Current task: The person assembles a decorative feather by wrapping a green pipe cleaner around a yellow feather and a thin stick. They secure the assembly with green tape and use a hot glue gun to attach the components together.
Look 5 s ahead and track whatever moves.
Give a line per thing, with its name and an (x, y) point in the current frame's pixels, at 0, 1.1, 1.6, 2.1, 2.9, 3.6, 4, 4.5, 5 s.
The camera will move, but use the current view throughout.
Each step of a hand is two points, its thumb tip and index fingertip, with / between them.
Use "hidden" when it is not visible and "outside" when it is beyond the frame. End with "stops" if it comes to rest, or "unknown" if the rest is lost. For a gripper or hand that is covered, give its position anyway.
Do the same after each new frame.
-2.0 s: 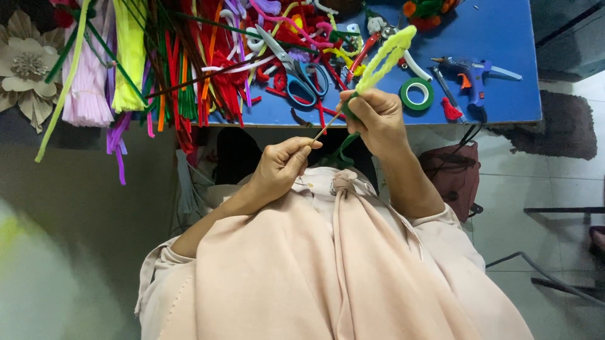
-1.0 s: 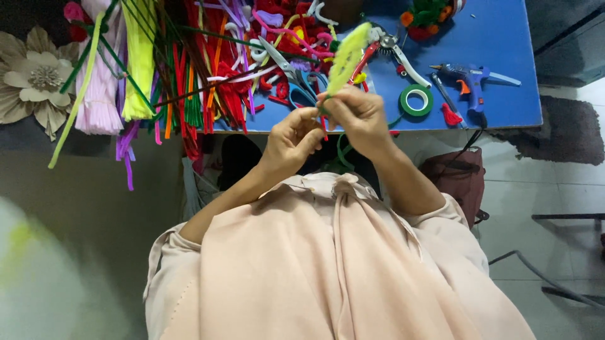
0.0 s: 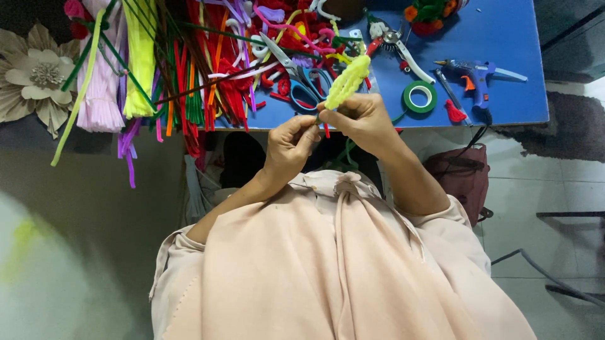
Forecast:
yellow pipe-cleaner feather on a thin stick: (332, 102) (325, 100) (327, 100) (329, 102) (325, 90) (331, 90) (331, 97) (326, 89) (327, 88)
strip of green floral tape: (349, 151) (348, 149) (341, 150) (335, 151) (342, 145) (333, 148) (336, 148) stops
left hand: (315, 126)/(321, 123) (311, 123)/(319, 121) (312, 120)/(315, 123) (312, 120)/(317, 129) (315, 110)/(317, 101) (315, 111)/(317, 109) (315, 111)/(318, 120) (313, 112)/(316, 113) (316, 112)/(322, 118)
right hand: (321, 113)/(323, 116) (322, 117)/(316, 111) (320, 118)/(319, 115) (318, 119)/(317, 121) (320, 107)/(320, 102) stops

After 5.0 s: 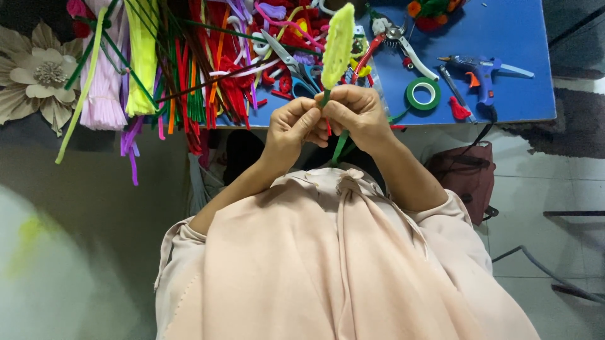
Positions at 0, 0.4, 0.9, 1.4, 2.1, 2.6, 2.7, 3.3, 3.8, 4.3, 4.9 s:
yellow pipe-cleaner feather on a thin stick: (328, 84) (316, 81) (319, 95) (314, 78) (316, 73) (322, 75) (324, 76) (319, 74) (326, 70) (333, 76) (330, 77)
strip of green floral tape: (340, 144) (340, 151) (349, 146) (345, 141) (337, 142) (354, 144) (353, 142) (344, 142) (344, 139) (350, 139) (348, 143)
left hand: (316, 109)/(323, 115) (324, 90)/(314, 88) (328, 108)/(330, 115) (320, 90)/(325, 86) (321, 83)/(320, 92) (325, 86)/(325, 93) (327, 86)/(329, 95) (322, 85)/(325, 79) (333, 85)/(338, 80) (330, 82)/(335, 92) (332, 90)/(334, 88)
right hand: (323, 104)/(319, 104) (315, 93)/(312, 99) (319, 116)/(321, 121) (319, 100)/(319, 104) (322, 97)/(317, 102) (326, 97)/(327, 98) (325, 99)/(324, 99) (323, 90)/(323, 100) (326, 93)/(331, 99) (329, 97)/(332, 98) (326, 101)/(329, 107)

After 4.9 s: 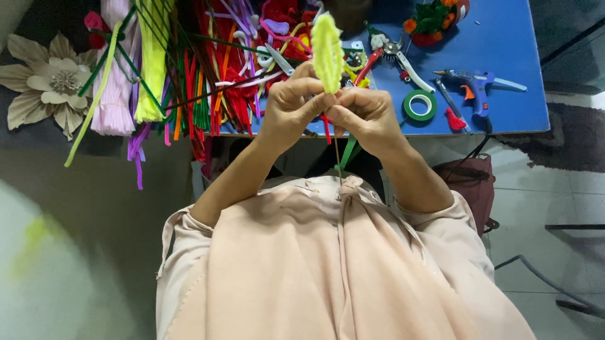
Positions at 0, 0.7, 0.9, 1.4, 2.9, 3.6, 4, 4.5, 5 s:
yellow pipe-cleaner feather on a thin stick: (332, 88) (343, 76) (338, 76) (343, 79) (345, 77) (338, 74) (339, 71) (338, 73) (327, 77)
strip of green floral tape: (349, 150) (356, 142) (362, 143) (360, 141) (363, 139) (357, 141) (357, 140) (355, 142) (350, 147)
left hand: (334, 99)/(336, 98) (341, 116)/(337, 111) (337, 115)/(332, 110) (339, 117)/(341, 116) (340, 119)/(349, 118) (337, 122)/(336, 112) (335, 126)/(341, 121) (337, 126)/(339, 121) (333, 128)/(332, 125)
right hand: (328, 110)/(331, 116) (335, 92)/(338, 102) (346, 86)/(344, 103) (342, 99)/(344, 97) (338, 92)/(339, 100) (333, 92)/(332, 93) (332, 93)/(332, 100) (331, 96)/(330, 98) (327, 102)/(324, 103)

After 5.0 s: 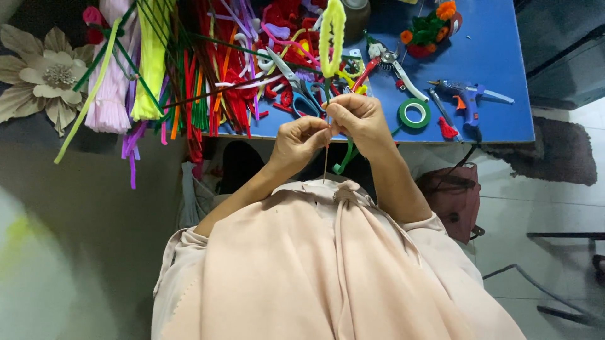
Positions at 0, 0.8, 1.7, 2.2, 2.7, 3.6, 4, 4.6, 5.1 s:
yellow pipe-cleaner feather on a thin stick: (328, 82) (338, 76) (341, 76) (340, 73) (338, 73) (340, 70) (337, 70) (344, 73) (325, 71)
left hand: (333, 133)/(332, 129) (332, 131)/(336, 129) (328, 133)/(329, 127) (331, 137)/(330, 131) (328, 133)/(338, 133) (330, 140)/(329, 133) (332, 139)/(337, 136) (328, 124)/(333, 118) (330, 92)/(331, 98)
right hand: (328, 107)/(325, 107) (329, 105)/(330, 110) (330, 101)/(331, 104) (328, 102)/(328, 104) (328, 103)/(329, 112) (328, 104)/(330, 108) (329, 106)/(332, 117) (332, 99)/(336, 108) (321, 113)/(327, 123)

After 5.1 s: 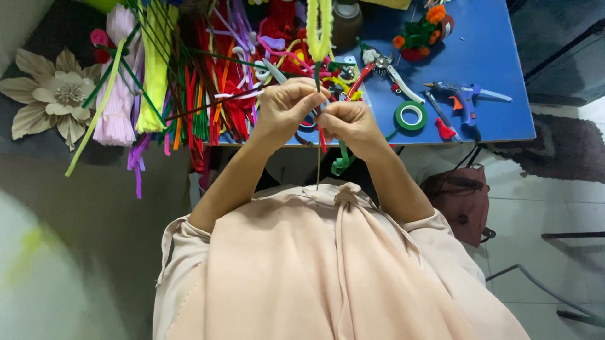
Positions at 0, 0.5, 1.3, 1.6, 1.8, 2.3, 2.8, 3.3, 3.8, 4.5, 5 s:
left hand: (323, 97)/(324, 103) (324, 95)/(317, 97) (316, 98)/(321, 105) (323, 101)/(320, 102) (318, 93)/(324, 98) (312, 94)/(324, 95) (316, 96)/(324, 103) (323, 101)/(320, 103) (322, 92)/(319, 94) (314, 87)/(328, 89) (317, 85)/(325, 95)

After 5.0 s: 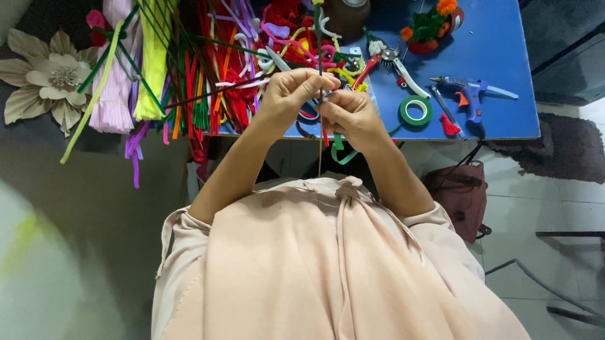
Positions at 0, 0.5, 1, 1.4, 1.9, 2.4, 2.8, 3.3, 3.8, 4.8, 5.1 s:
yellow pipe-cleaner feather on a thin stick: (320, 62) (313, 65) (314, 67) (310, 67) (317, 68) (315, 67) (261, 57) (232, 52) (313, 70) (302, 67) (297, 70)
strip of green floral tape: (337, 146) (337, 149) (338, 148) (337, 148) (338, 147) (337, 147) (305, 112) (303, 98) (337, 151) (336, 164) (338, 171)
left hand: (324, 75)/(332, 86) (320, 86)/(329, 90) (319, 85)/(328, 88) (317, 80)/(323, 87) (320, 87)/(328, 92) (321, 84)/(326, 92) (282, 79)/(286, 84) (245, 66)/(249, 70) (315, 102)/(314, 108) (311, 102)/(311, 95) (307, 101)/(311, 108)
right hand: (319, 106)/(322, 115) (318, 112)/(322, 117) (315, 108)/(320, 120) (316, 107)/(320, 122) (319, 108)/(324, 122) (324, 108)/(318, 115) (317, 136)/(305, 131) (356, 121)/(349, 119) (307, 116)/(297, 118) (304, 124)/(304, 127) (306, 125)/(306, 127)

